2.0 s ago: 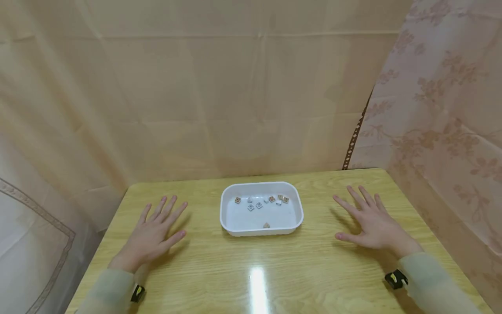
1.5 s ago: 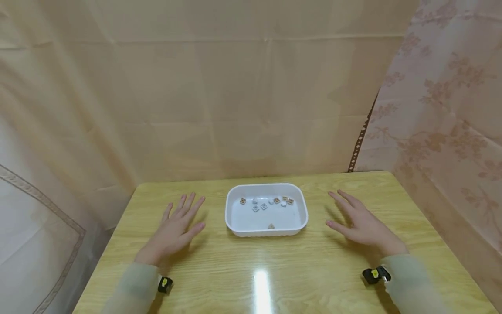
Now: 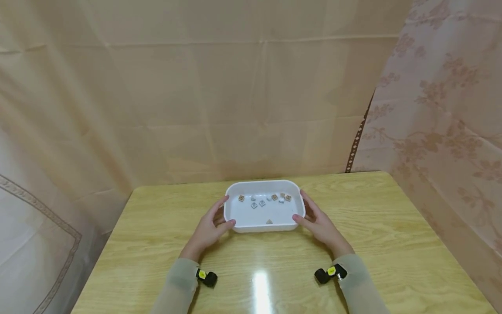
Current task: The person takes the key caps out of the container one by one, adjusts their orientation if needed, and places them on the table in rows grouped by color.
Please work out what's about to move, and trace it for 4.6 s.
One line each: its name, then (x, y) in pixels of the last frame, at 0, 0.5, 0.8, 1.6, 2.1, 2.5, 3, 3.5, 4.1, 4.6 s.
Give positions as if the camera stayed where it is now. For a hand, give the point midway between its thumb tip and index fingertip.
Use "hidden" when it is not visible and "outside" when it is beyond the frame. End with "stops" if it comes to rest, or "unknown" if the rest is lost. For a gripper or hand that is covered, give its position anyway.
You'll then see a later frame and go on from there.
right hand: (297, 203) (298, 202) (289, 188) (255, 191) (252, 192) (251, 193) (252, 194) (252, 194) (251, 197) (249, 189)

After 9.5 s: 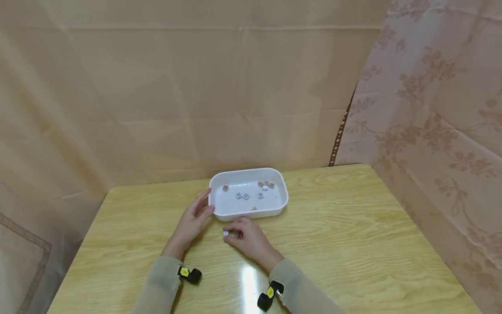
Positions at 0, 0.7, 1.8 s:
right hand: (224, 234) (224, 234) (233, 213)

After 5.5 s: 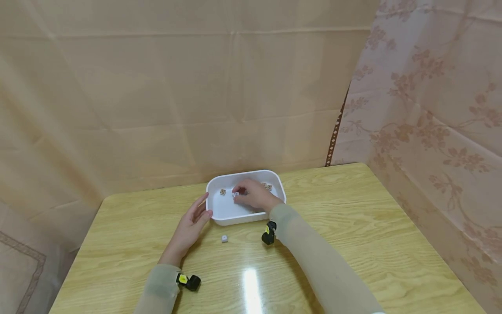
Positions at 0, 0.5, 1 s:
white keycap: (235, 194) (237, 185) (239, 194)

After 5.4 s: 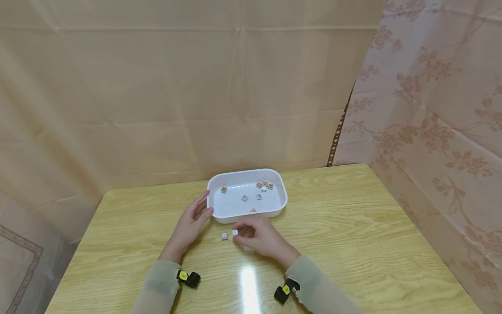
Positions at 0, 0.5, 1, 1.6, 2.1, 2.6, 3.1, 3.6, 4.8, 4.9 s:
right hand: (234, 234) (231, 235) (232, 236) (233, 235) (233, 235) (233, 236) (234, 236) (236, 235) (243, 183) (242, 183)

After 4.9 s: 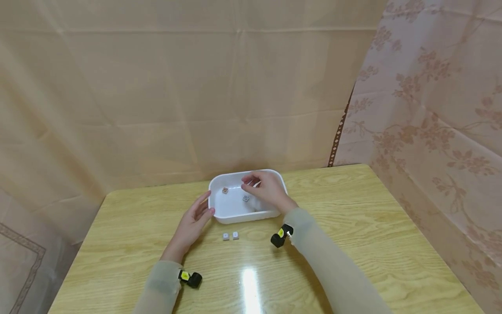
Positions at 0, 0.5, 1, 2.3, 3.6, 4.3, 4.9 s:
white keycap: (246, 199) (246, 199) (246, 199) (246, 197) (246, 189) stops
right hand: (243, 183) (244, 191) (244, 196) (245, 199) (244, 190) stops

